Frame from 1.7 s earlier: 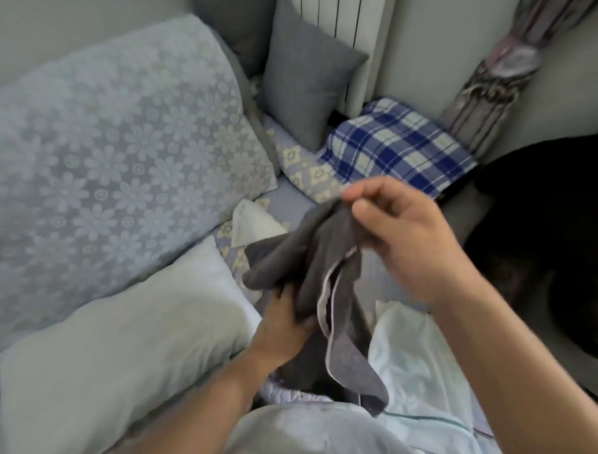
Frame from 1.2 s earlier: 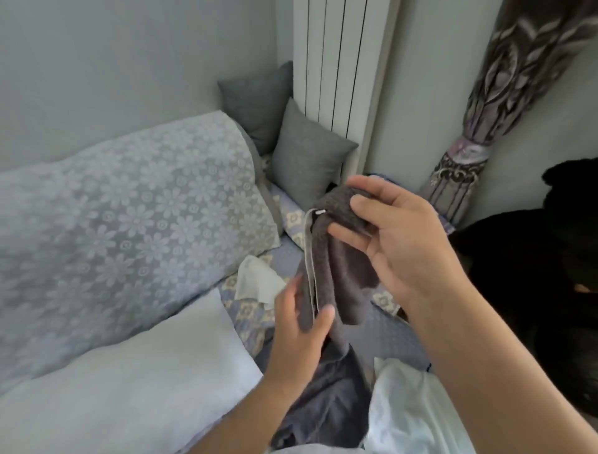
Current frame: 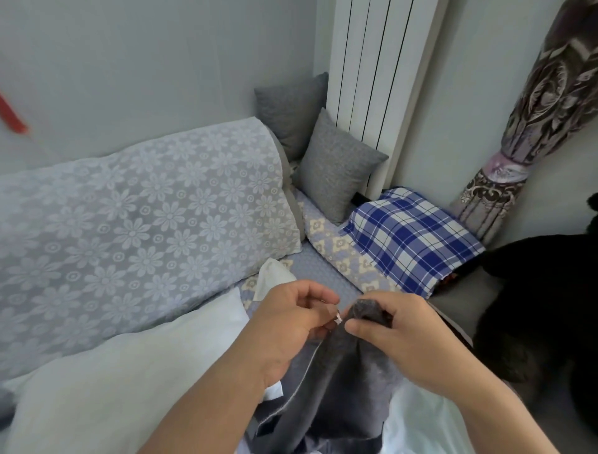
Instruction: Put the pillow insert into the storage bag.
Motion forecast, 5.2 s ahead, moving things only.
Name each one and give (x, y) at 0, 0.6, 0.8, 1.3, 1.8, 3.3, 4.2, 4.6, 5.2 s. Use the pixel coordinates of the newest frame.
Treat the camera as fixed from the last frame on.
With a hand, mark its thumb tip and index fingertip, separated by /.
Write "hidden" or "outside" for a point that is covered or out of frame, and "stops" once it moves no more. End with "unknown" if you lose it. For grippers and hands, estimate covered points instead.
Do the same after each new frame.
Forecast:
dark gray cushion cover: (341, 374) (373, 393) (373, 389) (384, 344) (367, 346) (330, 326) (308, 361) (425, 379) (385, 410)
white mesh bag with green zipper: (273, 277) (273, 277) (273, 277) (273, 277) (273, 277) (273, 263) (261, 299) (294, 293) (310, 355)
left hand: (333, 311)/(337, 304) (355, 328)/(358, 319) (349, 334)/(346, 323) (212, 379)/(218, 383) (283, 319)/(292, 318) (255, 251)/(265, 247) (217, 249)/(217, 238) (213, 240)/(222, 241) (348, 328)/(341, 319)
right hand: (342, 323)/(345, 325) (366, 328)/(361, 326) (371, 323)/(364, 303) (471, 244)/(466, 242) (415, 284)/(408, 281) (361, 340)/(353, 329) (302, 289)/(317, 297) (385, 315)/(396, 314) (349, 313)/(329, 314)

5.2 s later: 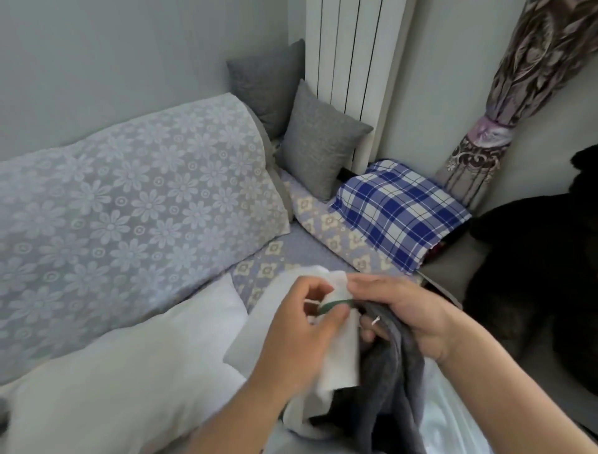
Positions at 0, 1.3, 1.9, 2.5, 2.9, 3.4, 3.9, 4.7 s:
dark gray cushion cover: (388, 384) (354, 397) (361, 372) (381, 396) (395, 394) (406, 335) (337, 349) (329, 370)
white mesh bag with green zipper: (308, 337) (323, 355) (320, 325) (353, 337) (336, 326) (214, 312) (240, 357) (261, 354)
left hand: (345, 307)/(338, 298) (312, 316)/(310, 324) (258, 338)/(244, 319) (308, 319)/(298, 288) (276, 293)/(287, 284) (321, 302)/(319, 293) (274, 267)/(281, 272) (296, 306)/(326, 313)
right hand: (346, 291)/(324, 294) (322, 324)/(327, 326) (352, 278)/(351, 281) (370, 277)/(369, 284) (387, 285)/(387, 294) (410, 244)/(398, 253) (430, 261)/(418, 258) (346, 303)/(329, 315)

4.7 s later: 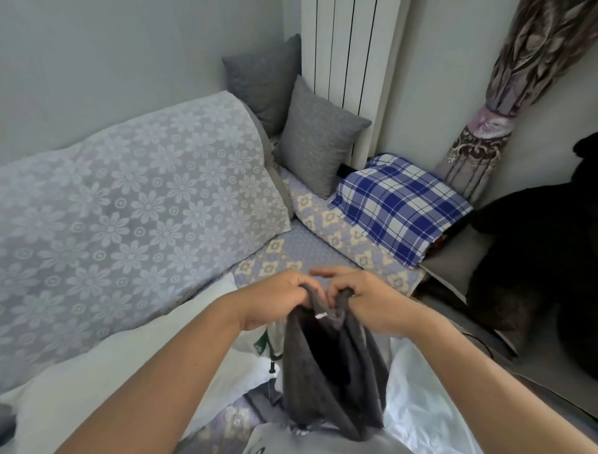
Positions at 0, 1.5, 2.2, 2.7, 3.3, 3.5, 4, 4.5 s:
dark gray cushion cover: (335, 365) (342, 362) (333, 301) (397, 301) (340, 307) (358, 301) (328, 322) (291, 347)
white mesh bag with green zipper: (266, 351) (247, 374) (295, 343) (287, 376) (325, 268) (336, 275) (324, 331) (276, 347)
left hand: (299, 302)/(330, 309) (293, 325)/(305, 320) (322, 289)/(339, 287) (255, 323)/(255, 323) (329, 269)/(335, 271) (347, 290)/(362, 266) (330, 257)/(326, 283) (284, 253)/(281, 274)
right hand: (350, 298)/(333, 310) (383, 373)/(369, 343) (313, 333)/(342, 270) (419, 306)/(414, 292) (358, 314)/(354, 298) (342, 307)/(343, 291) (336, 332)/(318, 324) (332, 314)/(350, 335)

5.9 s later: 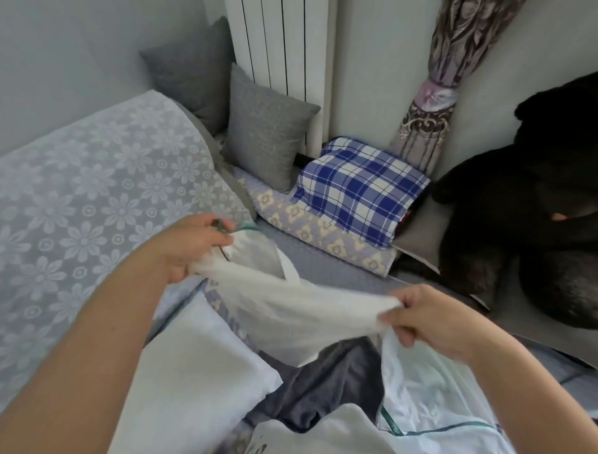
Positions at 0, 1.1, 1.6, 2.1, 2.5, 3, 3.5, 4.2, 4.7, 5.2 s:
dark gray cushion cover: (327, 384) (327, 384) (327, 384) (311, 352) (337, 313) (360, 308) (391, 301) (366, 375) (357, 378) (379, 372)
white mesh bag with green zipper: (280, 304) (232, 332) stops
left hand: (232, 240)/(236, 234) (151, 367)/(138, 359) (216, 391)/(220, 384) (319, 400)/(315, 344) (339, 232)/(340, 258) (290, 238)/(298, 235) (281, 251)/(292, 241) (371, 308)/(364, 297) (355, 316)/(348, 309) (358, 302)/(375, 305)
right hand: (379, 321)/(383, 329) (256, 418)/(254, 425) (316, 407)/(320, 406) (339, 348)/(327, 346) (363, 325)/(397, 256) (481, 242)/(473, 250) (497, 232)/(477, 236) (380, 314)/(385, 319) (364, 318)/(364, 327) (385, 312)/(373, 316)

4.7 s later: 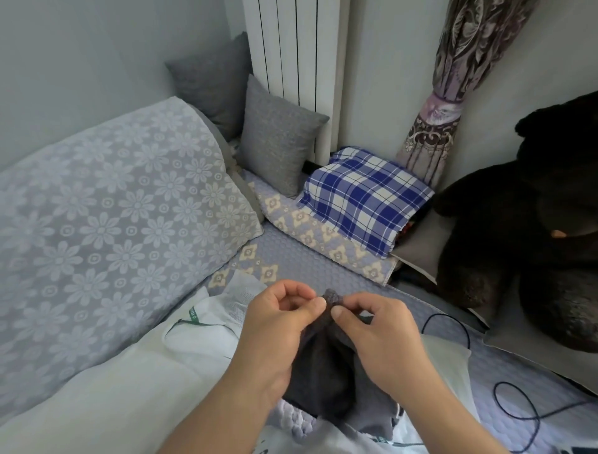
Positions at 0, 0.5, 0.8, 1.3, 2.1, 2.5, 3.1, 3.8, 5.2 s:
dark gray cushion cover: (336, 374) (358, 370) (355, 368) (348, 371) (342, 379) (338, 368) (339, 306) (312, 234) (284, 329)
left hand: (323, 304)/(316, 297) (326, 292)/(338, 293) (339, 293)/(340, 290) (335, 312)/(329, 312) (345, 303)/(343, 297) (317, 300)/(322, 314) (262, 241)/(263, 256) (352, 296)/(308, 264) (250, 313)/(257, 307)
right hand: (333, 307)/(331, 315) (347, 300)/(337, 304) (343, 299)/(341, 308) (344, 313)/(340, 308) (346, 307)/(343, 316) (338, 328)/(334, 318) (425, 249)/(408, 271) (306, 188)/(300, 172) (307, 319)/(290, 307)

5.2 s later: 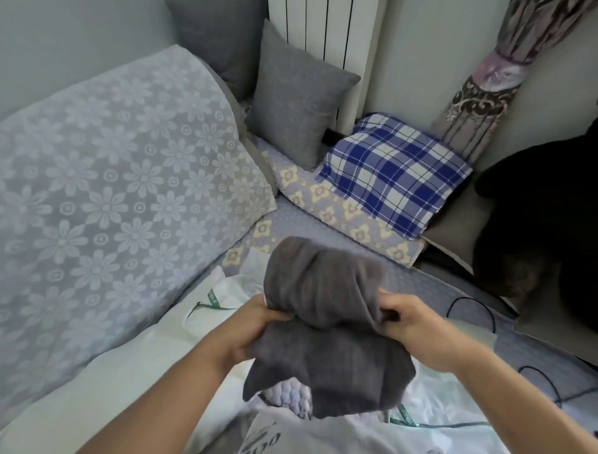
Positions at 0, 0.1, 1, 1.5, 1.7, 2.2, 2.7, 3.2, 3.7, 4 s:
dark gray cushion cover: (327, 328) (328, 341) (338, 353) (269, 331) (298, 311) (312, 322) (311, 309) (292, 304) (354, 359) hidden
white mesh bag with green zipper: (227, 295) (227, 295) (259, 294) (283, 261) (258, 291) (325, 318) (311, 325) (286, 331) (336, 372) (379, 344)
left hand: (299, 318)/(305, 310) (292, 298)/(307, 302) (227, 297)/(229, 296) (280, 259)/(268, 275) (285, 252)/(273, 269) (319, 267)/(298, 290) (311, 235)/(315, 247) (254, 255)/(263, 247) (271, 354)/(288, 367) (304, 296)/(308, 294)
right hand: (369, 328)/(350, 316) (367, 315)/(356, 306) (338, 362)/(340, 356) (280, 323)/(274, 306) (314, 312)/(311, 278) (321, 310)/(323, 310) (349, 338)/(348, 316) (363, 326)/(360, 310) (406, 351)/(397, 343) (464, 328)/(450, 331)

